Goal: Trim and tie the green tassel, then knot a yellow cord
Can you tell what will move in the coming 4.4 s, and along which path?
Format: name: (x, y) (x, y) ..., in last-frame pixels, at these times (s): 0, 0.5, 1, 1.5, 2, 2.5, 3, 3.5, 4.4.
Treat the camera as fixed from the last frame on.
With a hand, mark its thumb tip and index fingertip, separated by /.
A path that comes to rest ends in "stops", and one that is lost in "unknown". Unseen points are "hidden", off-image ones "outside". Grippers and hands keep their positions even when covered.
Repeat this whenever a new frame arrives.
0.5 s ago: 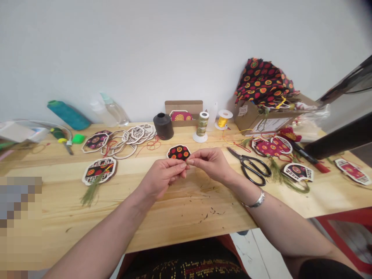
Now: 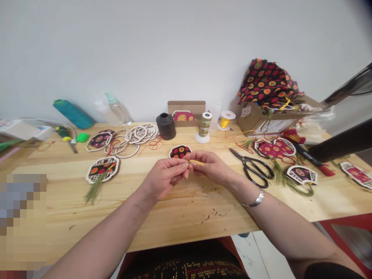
yellow cord with green thread: (195, 162) (190, 158) (185, 158) (186, 160) (193, 166) (185, 158) (186, 158) (186, 160) (197, 169)
left hand: (190, 164)/(192, 169) (184, 160)/(186, 166) (180, 159)/(184, 162) (182, 161)/(185, 163) (191, 171)/(195, 177) (180, 159)/(182, 166) (182, 160)/(184, 165) (183, 161)/(185, 164) (190, 170)/(195, 172)
right hand: (189, 163)/(184, 161) (187, 162)/(193, 171) (187, 170)/(184, 177) (193, 174)/(189, 176) (197, 159)/(194, 163) (188, 170)/(185, 175) (189, 187)/(182, 190) (185, 190)/(184, 196) (200, 157)/(198, 168)

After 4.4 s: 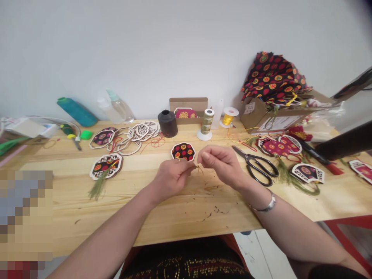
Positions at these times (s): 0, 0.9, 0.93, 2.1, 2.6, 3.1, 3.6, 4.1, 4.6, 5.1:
yellow cord with green thread: (198, 167) (184, 150) (183, 150) (191, 164) (193, 157) (187, 154) (186, 152) (184, 149) (182, 148) (190, 151)
left hand: (191, 168)/(197, 169) (179, 152)/(182, 156) (179, 151)/(182, 155) (192, 172)/(197, 173) (187, 159)/(191, 162) (183, 155)/(185, 163) (181, 155)/(183, 163) (180, 152)/(183, 154) (179, 148)/(179, 149) (186, 155)/(187, 158)
right hand: (202, 154)/(200, 165) (198, 154)/(199, 163) (197, 155)/(198, 165) (207, 154)/(206, 165) (207, 145)/(207, 152) (188, 163)/(186, 166) (188, 167)/(191, 174) (190, 166)/(191, 175) (202, 157)/(197, 159) (190, 168)/(192, 139)

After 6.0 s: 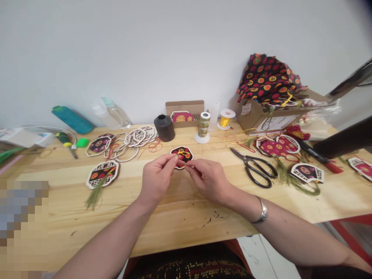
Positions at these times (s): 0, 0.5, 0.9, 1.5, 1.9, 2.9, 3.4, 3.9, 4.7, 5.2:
yellow cord with green thread: (182, 155) (184, 159) (189, 168) (193, 162) (192, 164) (190, 161) (188, 161) (188, 164) stops
left hand: (178, 157)/(181, 157) (179, 160)/(182, 165) (190, 173)/(196, 180) (187, 165)/(189, 173) (186, 163)/(190, 167) (184, 162)/(187, 164) (185, 162)/(188, 164) (188, 165)/(190, 172) (184, 162)/(192, 156) (189, 170)/(191, 162)
right hand: (189, 168)/(182, 168) (190, 171)/(186, 172) (195, 165)/(192, 169) (191, 160)/(187, 159) (190, 161)/(192, 166) (187, 164)/(190, 170) (196, 152)/(188, 159) (188, 162)/(189, 164) (188, 167)/(189, 171) (188, 166)/(188, 167)

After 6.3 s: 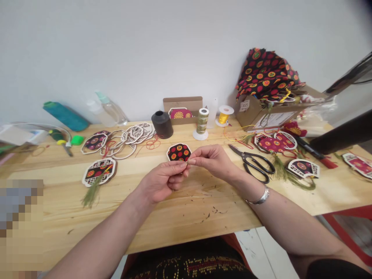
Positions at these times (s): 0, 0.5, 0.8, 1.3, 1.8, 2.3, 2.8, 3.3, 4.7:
yellow cord with green thread: (188, 164) (189, 163) (189, 158) (184, 155) (181, 156) (183, 159) (185, 160) (189, 164) (180, 154)
left hand: (189, 166)/(189, 168) (188, 168)/(189, 170) (187, 164)/(188, 165) (181, 158)/(182, 160) (178, 156)/(180, 156) (179, 160)/(182, 160) (179, 160)/(184, 161) (186, 168)/(192, 172) (173, 155)/(177, 156)
right hand: (188, 162)/(189, 163) (189, 163)/(189, 163) (193, 154)/(186, 156) (183, 162)/(185, 170) (185, 171)/(181, 173) (191, 175)/(186, 179) (192, 177)/(189, 183) (191, 173)/(190, 177) (184, 168)/(179, 174)

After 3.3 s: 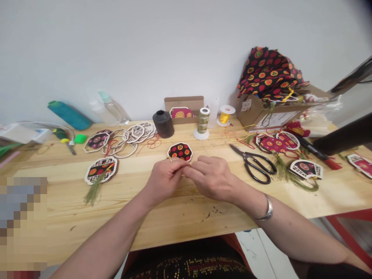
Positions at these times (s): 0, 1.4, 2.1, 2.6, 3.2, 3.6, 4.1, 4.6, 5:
yellow cord with green thread: (189, 164) (180, 154) (181, 157) (185, 163) (195, 168) (184, 157) (181, 158) (183, 156) (184, 154)
left hand: (187, 167)/(192, 172) (174, 154)/(177, 156) (175, 156)/(178, 158) (185, 165)/(191, 168) (188, 167)/(191, 171) (177, 156)/(181, 160) (176, 157)/(179, 159) (180, 156)/(183, 158) (179, 155)/(181, 156)
right hand: (192, 172)/(190, 176) (184, 167)/(179, 173) (188, 178)/(181, 180) (193, 165)/(190, 166) (193, 155)/(189, 161) (190, 166)/(185, 171) (191, 175)/(183, 177) (190, 174)/(185, 173) (185, 175)/(178, 180)

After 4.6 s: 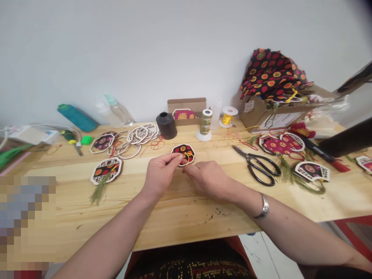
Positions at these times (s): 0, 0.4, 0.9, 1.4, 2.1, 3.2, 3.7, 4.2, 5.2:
yellow cord with green thread: (186, 157) (187, 155) (189, 155) (188, 154) (200, 168) (188, 155) (189, 154) (189, 154) (195, 162)
left hand: (183, 157)/(186, 159) (183, 156)/(184, 157) (184, 159)/(187, 158) (182, 157)/(185, 158) (194, 169)/(196, 174) (190, 162)/(193, 167) (187, 164)/(193, 159) (188, 163)/(191, 167) (196, 171)/(195, 178)
right hand: (193, 175)/(187, 174) (188, 175)/(181, 180) (183, 168)/(175, 163) (185, 165)/(182, 165) (192, 162)/(192, 161) (192, 160)/(191, 159) (192, 159)/(191, 158) (192, 160)/(191, 159) (192, 162)/(194, 166)

